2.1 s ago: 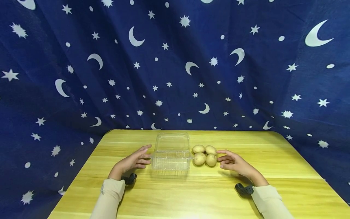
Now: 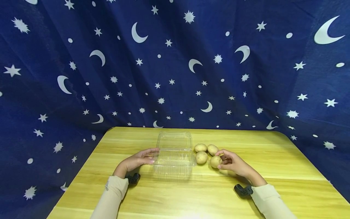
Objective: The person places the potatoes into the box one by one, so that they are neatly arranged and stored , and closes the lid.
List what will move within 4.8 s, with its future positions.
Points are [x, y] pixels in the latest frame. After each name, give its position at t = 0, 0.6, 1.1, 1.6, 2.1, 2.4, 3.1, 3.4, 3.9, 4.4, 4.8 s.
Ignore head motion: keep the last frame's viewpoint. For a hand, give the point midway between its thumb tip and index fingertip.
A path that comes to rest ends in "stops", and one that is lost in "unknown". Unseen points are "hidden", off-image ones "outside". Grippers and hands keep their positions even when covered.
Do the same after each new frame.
yellow potato: [216, 162] [212, 166] [208, 168] [203, 169] [198, 167] [195, 165] [189, 162] [185, 162] [178, 162] [172, 163] [168, 165]
right hand: [222, 163] [217, 167] [213, 169] [208, 169] [203, 167] [200, 165] [194, 162] [190, 162] [183, 162] [177, 163] [172, 165]

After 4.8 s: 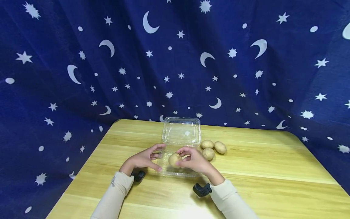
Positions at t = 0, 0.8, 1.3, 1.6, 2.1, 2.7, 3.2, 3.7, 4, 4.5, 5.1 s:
yellow potato: [175, 161] [170, 164] stops
right hand: [180, 161] [173, 165] [172, 167] [170, 168] [171, 167] [175, 166] [181, 164] [187, 161] [194, 159] [200, 157] [210, 151]

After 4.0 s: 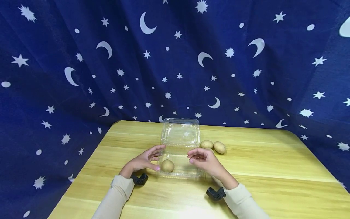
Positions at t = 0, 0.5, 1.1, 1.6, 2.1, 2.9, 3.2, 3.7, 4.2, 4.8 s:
right hand: [193, 160] [199, 158] [209, 151] [219, 147] [224, 145] [228, 147] [227, 148] [226, 149] [228, 148] [227, 145]

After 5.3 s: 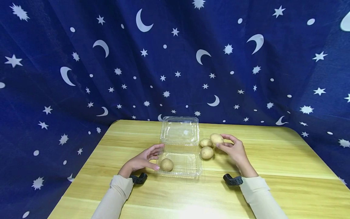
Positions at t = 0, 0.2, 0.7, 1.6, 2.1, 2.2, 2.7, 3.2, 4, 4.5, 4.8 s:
yellow potato: [217, 139] [215, 139] [210, 141] [199, 146] [195, 149] [195, 149] [189, 150] [183, 151] [177, 152] [174, 152] [172, 152]
right hand: [223, 141] [221, 141] [216, 142] [205, 148] [201, 151] [201, 151] [195, 152] [189, 153] [182, 154] [179, 153] [178, 153]

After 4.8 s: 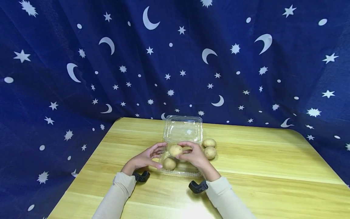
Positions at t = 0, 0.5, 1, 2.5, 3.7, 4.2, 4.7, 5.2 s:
right hand: [181, 153] [179, 153] [178, 153] [179, 155] [191, 158] [193, 159] [197, 158] [204, 155]

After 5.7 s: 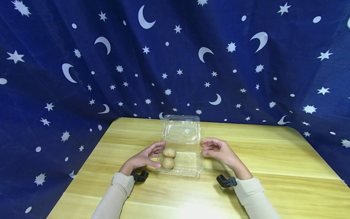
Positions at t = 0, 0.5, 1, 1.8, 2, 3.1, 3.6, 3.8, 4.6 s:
right hand: [207, 149] [215, 146] [216, 149] [214, 152] [214, 152] [214, 154] [215, 154] [216, 154] [214, 151]

